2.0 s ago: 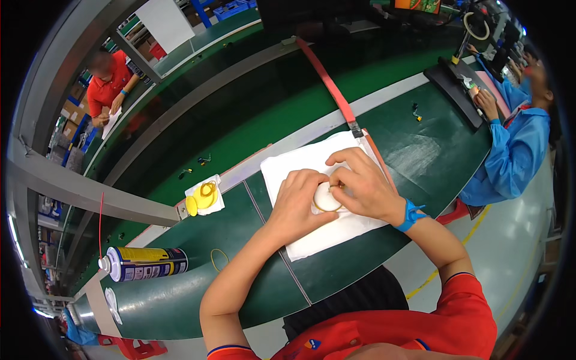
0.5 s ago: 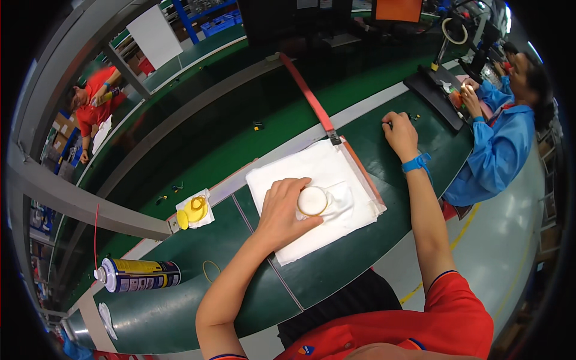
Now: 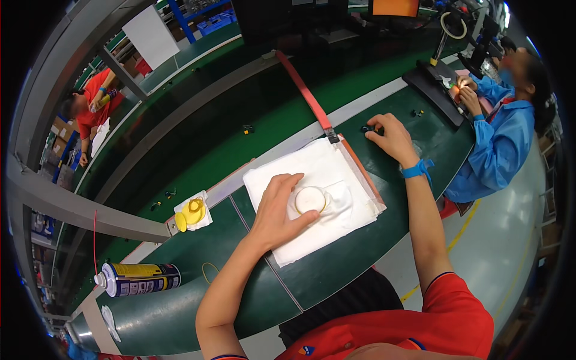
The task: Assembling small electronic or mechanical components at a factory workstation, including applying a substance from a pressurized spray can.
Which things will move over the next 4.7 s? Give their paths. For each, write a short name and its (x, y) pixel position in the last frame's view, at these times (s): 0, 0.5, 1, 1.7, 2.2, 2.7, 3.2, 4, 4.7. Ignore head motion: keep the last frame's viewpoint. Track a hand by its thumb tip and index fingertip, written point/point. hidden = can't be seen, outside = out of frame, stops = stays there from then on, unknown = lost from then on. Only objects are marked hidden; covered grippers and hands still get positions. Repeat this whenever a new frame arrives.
small black ring component with gold flex connector: (369, 129) (316, 180) (302, 204) hidden hidden (211, 169) stops
small black ring component with gold flex connector: (418, 113) (418, 113) (418, 113) (418, 113) (418, 113) (418, 113) (373, 121) (319, 164) (301, 181)
left hand: (316, 217)/(302, 178) (315, 219)/(305, 184) (318, 218)/(307, 189) (316, 218)/(306, 187) (317, 218)/(303, 181) outside/(242, 323) outside outside (309, 219)/(297, 194)
right hand: (371, 130)/(372, 118) (323, 173)/(322, 172) (312, 200)/(310, 195) (317, 196)/(311, 191) (306, 138)/(299, 133) (376, 98)/(374, 90) (378, 119)/(378, 117) (320, 175)/(319, 168) (312, 190)/(314, 187)

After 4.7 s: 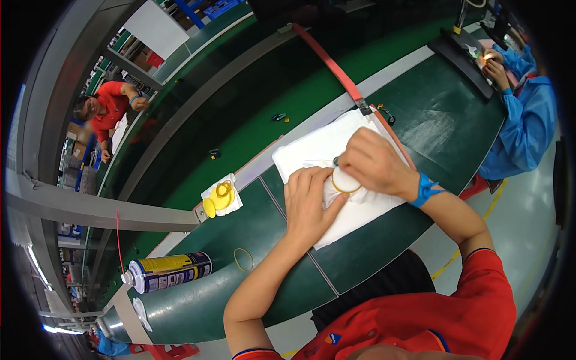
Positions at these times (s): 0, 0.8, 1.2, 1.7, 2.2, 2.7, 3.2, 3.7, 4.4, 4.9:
small black ring component with gold flex connector: (337, 161) (297, 131) (276, 117) stops
small black ring component with gold flex connector: (386, 113) (386, 113) (386, 113) (389, 106) (356, 145) (336, 172) (338, 175) (340, 177) (369, 212) (370, 222)
right hand: (345, 167)/(348, 164) (326, 110)/(329, 107) (360, 72)/(361, 65) (393, 105)/(396, 103) (365, 145)/(362, 139) (351, 168)/(349, 165) (349, 171)/(350, 169) (358, 161)/(360, 159) (376, 199)/(388, 197) (378, 208)/(388, 208)

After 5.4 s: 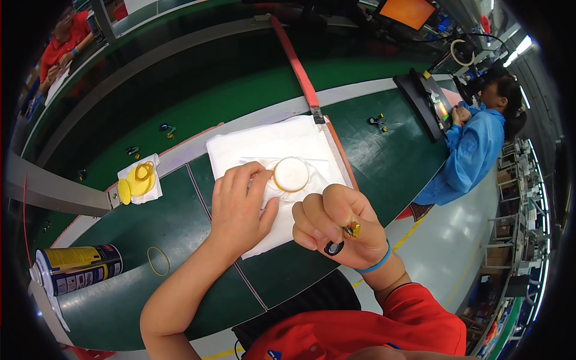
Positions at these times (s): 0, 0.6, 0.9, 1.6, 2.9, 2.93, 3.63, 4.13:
small black ring component with gold flex connector: (344, 238) (316, 240) (300, 259) (312, 273) (310, 274) (308, 273) (270, 256) (288, 173)
left hand: (271, 200)/(269, 174) (287, 230)/(286, 199) (305, 258)/(308, 233) (307, 273)/(309, 258) (306, 266)/(309, 248) (305, 264)/(308, 247) (287, 259)/(291, 254) (290, 195)/(279, 157)
right hand: (349, 222)/(349, 225) (329, 218)/(316, 225) (313, 231)/(298, 226) (317, 242)/(307, 233) (320, 235)/(301, 237) (321, 235)/(300, 239) (301, 251)/(286, 241) (298, 167)/(300, 164)

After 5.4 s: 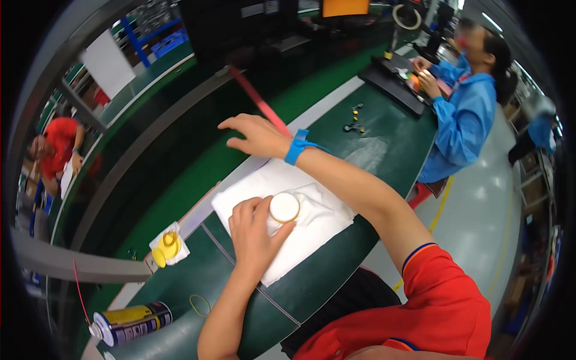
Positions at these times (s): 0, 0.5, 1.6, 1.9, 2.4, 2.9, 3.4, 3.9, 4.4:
small black ring component with gold flex connector: (353, 129) (347, 134) (287, 200) (284, 198) (280, 209) (270, 207) (276, 206) (274, 212) (268, 213)
right hand: (231, 138)/(224, 125) (355, 135)/(354, 128) (296, 194)/(293, 192) (299, 199)/(286, 193) (302, 206)/(288, 205) (294, 202)/(280, 185) (298, 199)/(290, 198) (293, 200)/(288, 200) (288, 202)/(283, 202)

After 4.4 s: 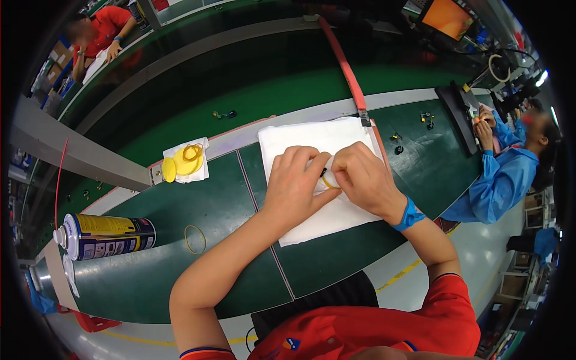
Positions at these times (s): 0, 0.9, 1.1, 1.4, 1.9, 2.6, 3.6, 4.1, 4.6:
small black ring component with gold flex connector: (324, 171) (317, 86) (216, 112) stops
small black ring component with gold flex connector: (397, 144) (397, 144) (397, 141) (396, 137) (379, 161) (339, 174) (350, 141) (339, 142) (303, 94)
left hand: (334, 191)/(329, 158) (330, 191)/(327, 158) (321, 192)/(318, 160) (325, 191)/(322, 158) (330, 191)/(326, 157) (332, 190)/(327, 157) (333, 191)/(329, 158) (330, 191)/(326, 159) (322, 193)/(319, 161)
right hand: (339, 169)/(340, 166) (317, 89)/(317, 80) (336, 91)/(339, 76) (392, 143)/(395, 135) (372, 159)/(369, 151) (344, 169)/(347, 167) (355, 138)/(357, 136) (346, 138)/(348, 134) (318, 88)/(321, 63)

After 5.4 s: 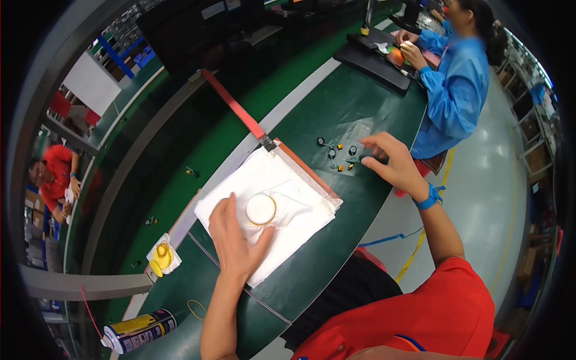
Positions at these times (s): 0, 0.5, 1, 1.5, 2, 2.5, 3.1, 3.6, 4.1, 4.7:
small black ring component with gold flex connector: (335, 160) (332, 166) (307, 192) (246, 211) (250, 212) hidden hidden hidden (210, 200) (213, 195)
small black ring component with gold flex connector: (352, 157) (342, 156) (323, 173) (272, 190) (266, 195) (266, 199) (268, 198) (269, 200) (268, 164) (263, 166)
left hand: (266, 226)/(242, 201) (330, 169)/(329, 162) (303, 196)/(304, 195) (245, 214)/(244, 211) (246, 212)/(248, 204) (247, 214)/(245, 208) (251, 211)/(250, 205) (249, 212)/(248, 206) (219, 196)/(216, 192) (219, 194)/(217, 187)
right hand: (368, 163)/(363, 143) (348, 157)/(351, 153) (328, 171)/(327, 172) (267, 195)/(267, 190) (265, 198)/(265, 192) (266, 202)/(265, 198) (268, 197)/(269, 194) (268, 205)/(270, 201) (270, 166)/(271, 162) (256, 167)/(256, 165)

